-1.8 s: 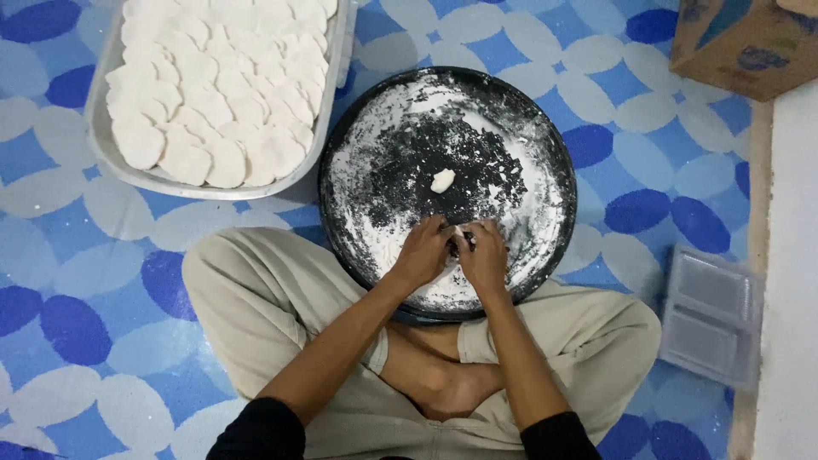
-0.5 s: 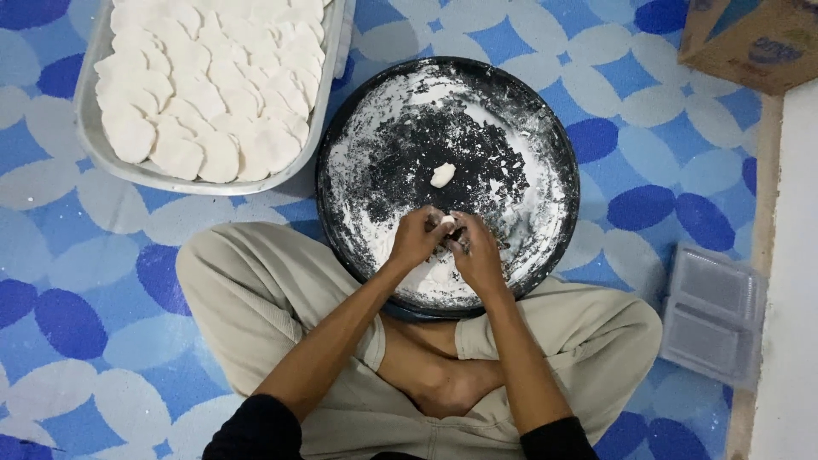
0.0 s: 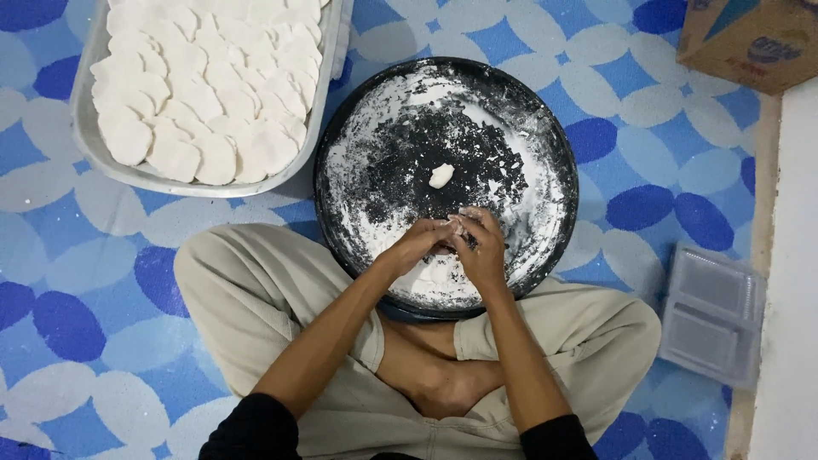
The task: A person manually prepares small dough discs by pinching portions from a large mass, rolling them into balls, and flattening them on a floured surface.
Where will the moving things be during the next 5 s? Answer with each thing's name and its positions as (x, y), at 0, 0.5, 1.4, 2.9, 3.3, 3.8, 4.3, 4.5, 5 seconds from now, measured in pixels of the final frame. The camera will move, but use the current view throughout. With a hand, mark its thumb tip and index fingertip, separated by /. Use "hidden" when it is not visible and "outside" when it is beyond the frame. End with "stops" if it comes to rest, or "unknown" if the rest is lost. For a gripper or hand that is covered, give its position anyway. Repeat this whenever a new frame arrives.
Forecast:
left hand: (456, 222)/(458, 238) (450, 220)/(457, 238) (462, 229)/(460, 237) (460, 226)/(455, 215) (461, 227)/(459, 235) (462, 229)/(454, 243) (459, 228)/(462, 234) (456, 224)/(459, 231) (459, 225)/(448, 239)

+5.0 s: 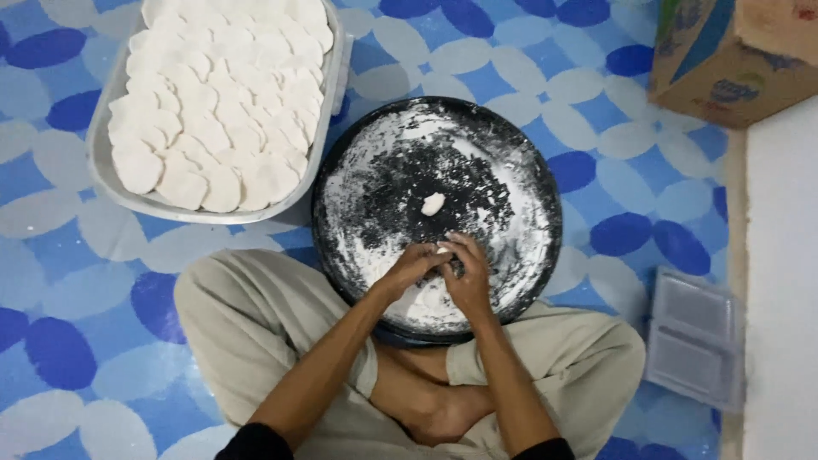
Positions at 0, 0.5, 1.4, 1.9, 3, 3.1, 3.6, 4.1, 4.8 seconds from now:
left hand: (451, 252)/(440, 266) (441, 254)/(439, 250) (444, 274)/(449, 254) (445, 276)/(452, 247) (445, 264)/(452, 239) (445, 263)/(451, 237) (441, 263)/(446, 243) (439, 269)/(448, 248) (442, 270)/(450, 250)
right hand: (444, 261)/(440, 243) (450, 257)/(444, 244) (458, 256)/(462, 245) (458, 252)/(465, 236) (453, 247)/(444, 245) (450, 246)/(443, 247) (453, 252)/(454, 243) (453, 246)/(453, 247) (452, 253)/(455, 245)

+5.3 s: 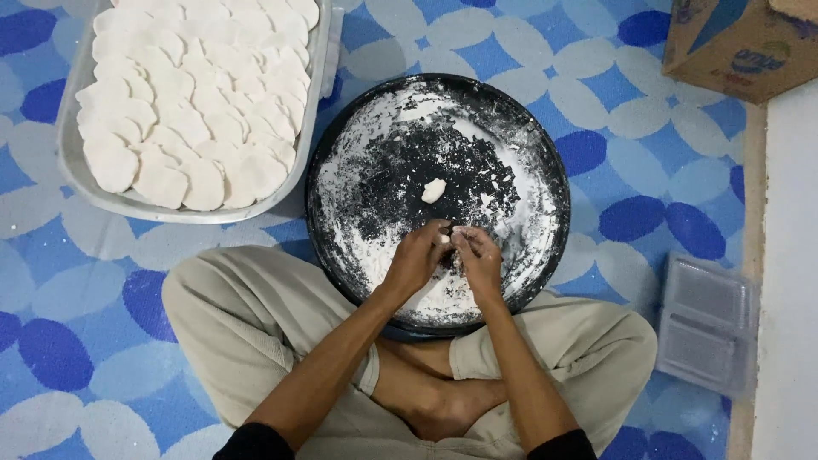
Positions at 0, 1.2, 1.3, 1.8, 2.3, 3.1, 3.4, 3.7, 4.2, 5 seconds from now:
small white dough ball: (445, 239) (459, 230) (456, 231) (454, 239) (446, 239) (454, 235) (456, 237) (454, 239) stops
left hand: (444, 247)/(447, 226) (455, 247)/(454, 224) (450, 244)/(452, 226) (446, 247)/(455, 231) (446, 245)/(452, 232) (449, 248)/(457, 226) (452, 248)/(458, 234) (454, 247)/(464, 233) (450, 249)/(462, 233) (452, 247)/(454, 236)
right hand: (457, 235)/(458, 232) (460, 231)/(459, 231) (460, 234)/(456, 235) (451, 242)/(441, 247) (456, 240)/(446, 240) (463, 233)/(450, 237) (456, 233)/(442, 250) stops

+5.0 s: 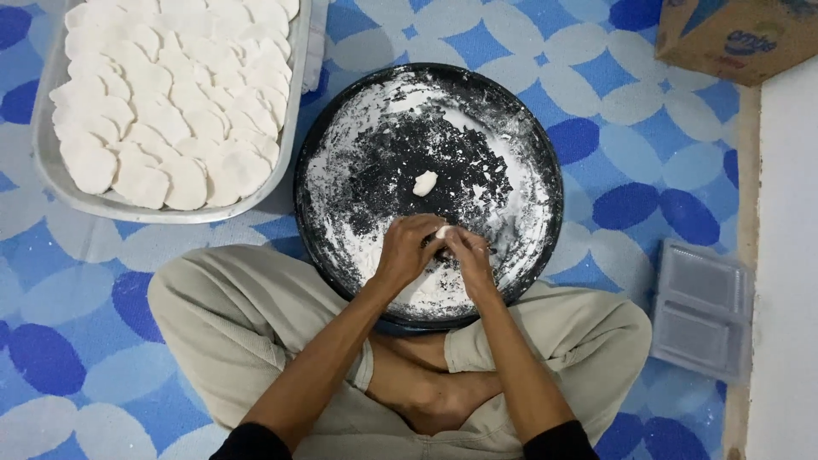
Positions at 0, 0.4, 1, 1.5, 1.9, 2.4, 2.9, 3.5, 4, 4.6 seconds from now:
left hand: (443, 239)/(446, 228) (446, 245)/(450, 228) (445, 244)/(448, 230) (446, 242)/(448, 231) (436, 221)/(435, 242) (435, 241)/(439, 233) (430, 242)/(441, 228) (432, 249)/(441, 228) (438, 256)/(443, 235) (438, 258)/(450, 230)
right hand: (451, 229)/(439, 240) (453, 225)/(439, 238) (466, 228)/(450, 242) (458, 229)/(444, 233) (441, 230)/(442, 221) (448, 233)/(451, 225) (446, 231)/(450, 225) (450, 230)/(450, 225) (447, 237)/(456, 218) (447, 229)/(453, 229)

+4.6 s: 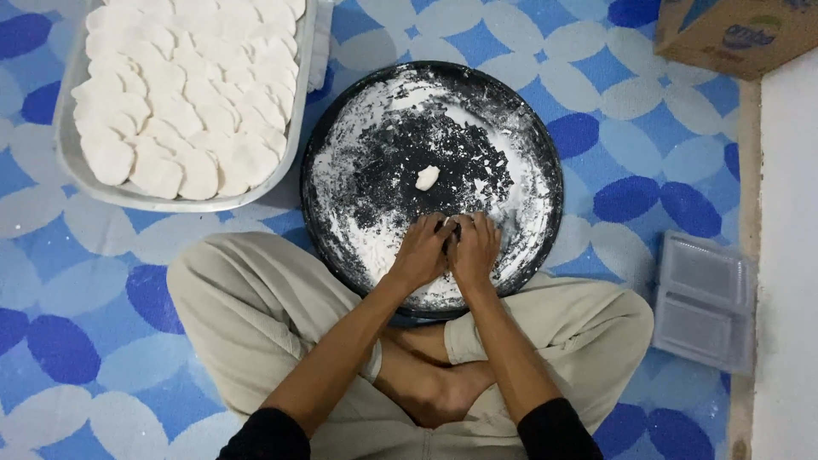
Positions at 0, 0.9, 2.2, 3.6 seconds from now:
left hand: (442, 251)/(454, 225) (442, 247)/(449, 225) (440, 243)/(449, 225) (447, 219)/(448, 213)
right hand: (451, 223)/(457, 224) (453, 233)/(455, 222) (455, 225)/(456, 225) (449, 226)/(448, 200)

